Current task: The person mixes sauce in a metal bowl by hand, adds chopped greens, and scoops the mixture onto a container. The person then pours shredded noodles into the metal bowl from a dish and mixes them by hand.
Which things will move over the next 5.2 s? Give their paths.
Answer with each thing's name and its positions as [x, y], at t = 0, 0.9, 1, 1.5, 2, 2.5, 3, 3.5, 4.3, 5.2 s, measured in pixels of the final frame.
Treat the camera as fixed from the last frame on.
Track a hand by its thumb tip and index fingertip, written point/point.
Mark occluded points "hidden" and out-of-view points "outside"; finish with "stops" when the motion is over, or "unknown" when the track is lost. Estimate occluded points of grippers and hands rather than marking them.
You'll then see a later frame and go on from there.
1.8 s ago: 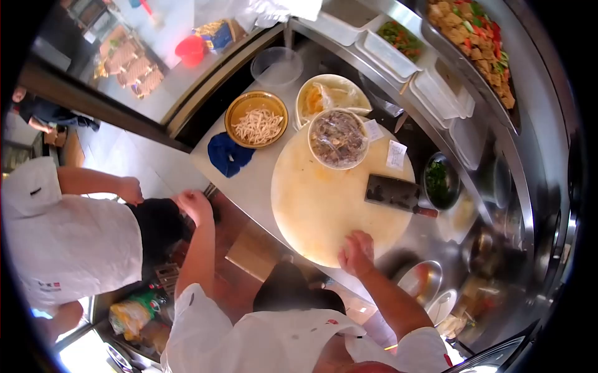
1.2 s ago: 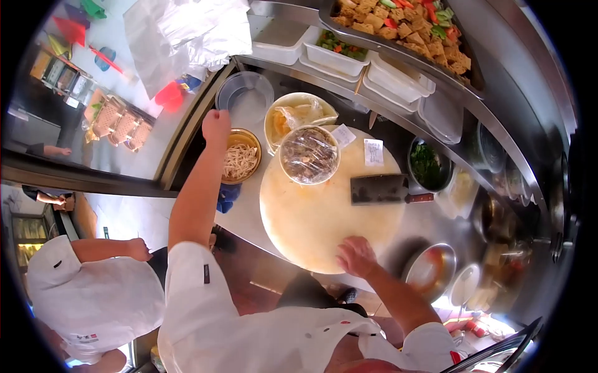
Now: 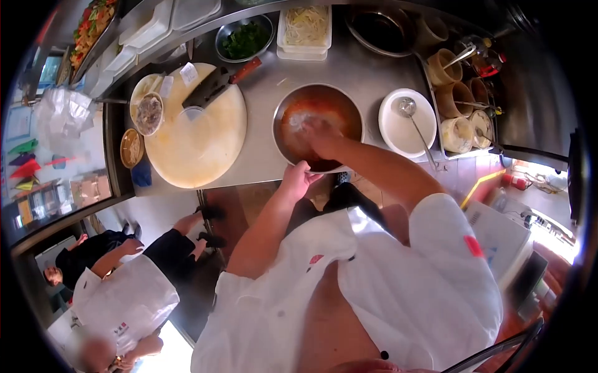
large steel mixing bowl: [318, 128] [285, 137] [279, 132] [280, 135] [290, 133] [286, 134] [292, 139] [289, 138] stops
sauced glass noodles: [301, 122] [272, 126] [273, 120] [285, 122] [287, 119] [279, 123] [278, 130] [272, 130] [271, 135] [281, 126]
left hand: [305, 165]/[307, 160] [265, 174]/[272, 164] [262, 174]/[269, 164] [264, 175]/[274, 169] [272, 176]/[280, 169] [268, 177]/[277, 170] [266, 180]/[276, 172] [261, 182]/[271, 173] stops
right hand: [314, 143]/[303, 130] [287, 149]/[274, 131] [285, 157]/[273, 141] [294, 158]/[283, 141] [303, 156]/[289, 140] [296, 156]/[285, 138] [289, 153]/[278, 136] [282, 152]/[272, 137] [284, 154]/[276, 141] [283, 167]/[275, 149]

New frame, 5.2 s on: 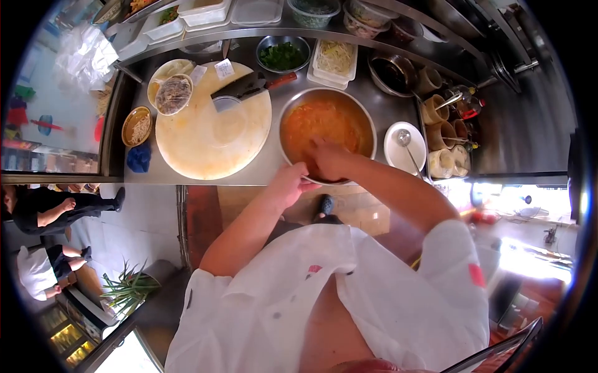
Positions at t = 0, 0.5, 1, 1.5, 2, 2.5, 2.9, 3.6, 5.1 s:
large steel mixing bowl: [327, 136] [318, 139] [324, 150] [324, 149] [333, 151] [325, 152] stops
sauced glass noodles: [322, 128] [314, 134] [324, 156] [314, 143] [319, 141] [320, 142] [313, 148] [319, 140] [307, 145]
left hand: [303, 168]/[309, 166] [296, 173]/[302, 170] [296, 182]/[302, 178] [300, 176]/[307, 176] [307, 181]/[313, 178] [304, 185]/[310, 180] [304, 184]/[310, 180] stops
right hand: [319, 163]/[311, 147] [330, 166]/[321, 160] [311, 135]/[314, 132] [325, 158]/[315, 140] [320, 173]/[309, 157] [326, 176]/[312, 159] [325, 169]/[313, 153] [318, 178]/[308, 163] [322, 164]/[308, 148]

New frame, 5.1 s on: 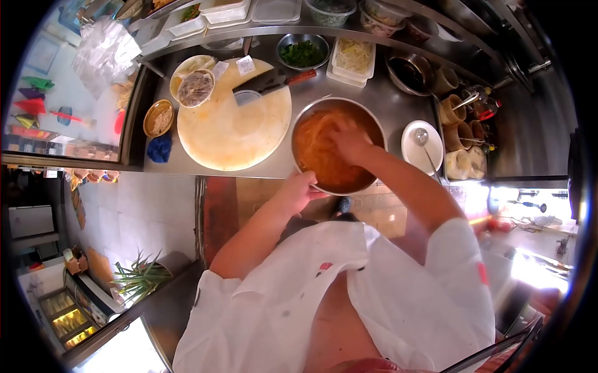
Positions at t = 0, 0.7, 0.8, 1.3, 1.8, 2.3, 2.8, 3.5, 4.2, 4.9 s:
large steel mixing bowl: [338, 145] [335, 141] [340, 146] [325, 141] [332, 141] [331, 133] [322, 138] [331, 141] [327, 146] [353, 139]
sauced glass noodles: [325, 138] [331, 132] [322, 141] [318, 140] [317, 131] [331, 127] [318, 133] [325, 133] [318, 140] [339, 131]
left hand: [316, 174]/[322, 172] [311, 173]/[318, 167] [313, 174]/[319, 167] [302, 173]/[308, 171] [309, 172]/[315, 168] [308, 167]/[314, 162] [307, 170]/[314, 164] [308, 174]/[315, 169] [312, 178]/[320, 175] [334, 173]/[339, 169]
right hand: [339, 158]/[326, 141] [335, 168]/[324, 153] [329, 161]/[318, 143] [339, 150]/[333, 134] [321, 163]/[317, 143] [337, 123]/[330, 102] [337, 148]/[321, 133] [323, 166]/[315, 153] [334, 155]/[325, 143] [342, 157]/[331, 148]

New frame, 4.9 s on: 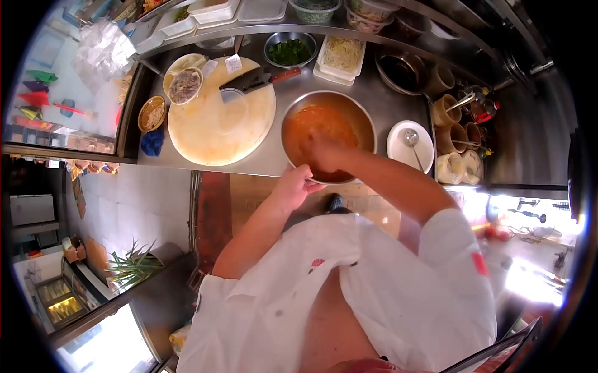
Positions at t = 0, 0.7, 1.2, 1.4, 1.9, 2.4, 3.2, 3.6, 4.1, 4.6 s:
handful of chopped greens: hidden hidden hidden hidden hidden [292, 44] [340, 101] [344, 117] [344, 117] [329, 115]
left hand: [304, 171]/[311, 168] [320, 166]/[323, 161] [274, 141]/[274, 133] [269, 86]/[272, 80] [303, 55]/[289, 39] [294, 46]/[293, 44] [339, 106]/[343, 103] [335, 114]/[340, 109] [300, 120]/[301, 111] [302, 142]/[309, 140]
right hand: [319, 155]/[308, 146] [340, 135]/[338, 128] [334, 150]/[334, 132] [326, 149]/[333, 128] [328, 152]/[331, 134] [330, 150]/[331, 134] [342, 145]/[342, 141] [351, 143]/[353, 138] [332, 146]/[342, 133] [324, 146]/[318, 129]

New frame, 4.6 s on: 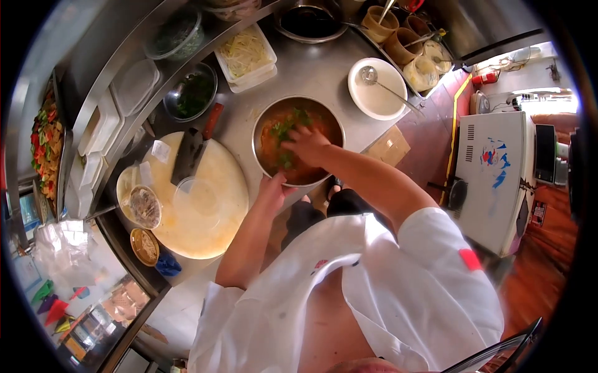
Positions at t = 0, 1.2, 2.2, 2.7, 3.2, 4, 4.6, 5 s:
large steel mixing bowl: [298, 141] [277, 141] [301, 155] [294, 143] [306, 147] [318, 157] [305, 137] [307, 138]
handful of chopped greens: [288, 135] [272, 160] [282, 166] [298, 185] [308, 177] [321, 139] [322, 136] [308, 136]
sauced glass noodles: [288, 142] [278, 133] [290, 149] [290, 135] [295, 140] stops
left hand: [284, 173]/[287, 164] [269, 187]/[273, 175] [295, 201]/[300, 190] [309, 194]/[309, 194] [319, 194]/[319, 194] [325, 198]/[324, 197] [319, 191]/[320, 187] [321, 184]/[316, 173]
right hand: [304, 156]/[285, 144] [302, 163]/[279, 147] [309, 164]/[291, 160] [321, 173]/[304, 171] [325, 156]/[310, 153] [329, 156]/[313, 155] [325, 156]/[318, 151] [322, 153]/[320, 131]

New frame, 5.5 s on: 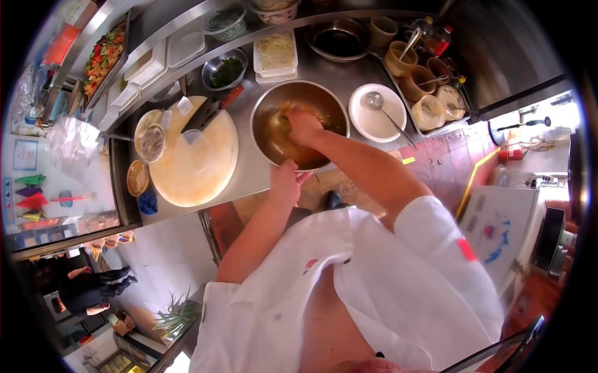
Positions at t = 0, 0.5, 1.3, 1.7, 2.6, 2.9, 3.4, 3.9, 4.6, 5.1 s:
large steel mixing bowl: [300, 126] [281, 120] [279, 123] [254, 135] [141, 179] [135, 178] [133, 178] [137, 177] stops
handful of chopped greens: [285, 124] [275, 136] [279, 142] [244, 150] [135, 202] [131, 196] [146, 186] [151, 183] stops
sauced glass noodles: [294, 129] [286, 130] [276, 130] [248, 135] [128, 180] [123, 171] [145, 164] [178, 159] [157, 168] [152, 168]
left hand: [293, 164]/[292, 153] [278, 161]/[279, 155] [280, 164]/[275, 150] [262, 177]/[253, 164] [148, 209]/[152, 200] [143, 207]/[144, 197] [141, 206]/[140, 197] [144, 203]/[142, 196] stops
right hand: [288, 133]/[288, 115] [289, 117]/[283, 105] [280, 128]/[273, 116] [257, 159]/[258, 120] [126, 171]/[121, 159] [117, 160]/[113, 151] [145, 150]/[145, 143] [182, 156]/[178, 145] [163, 169]/[157, 160] [140, 161]/[138, 156]

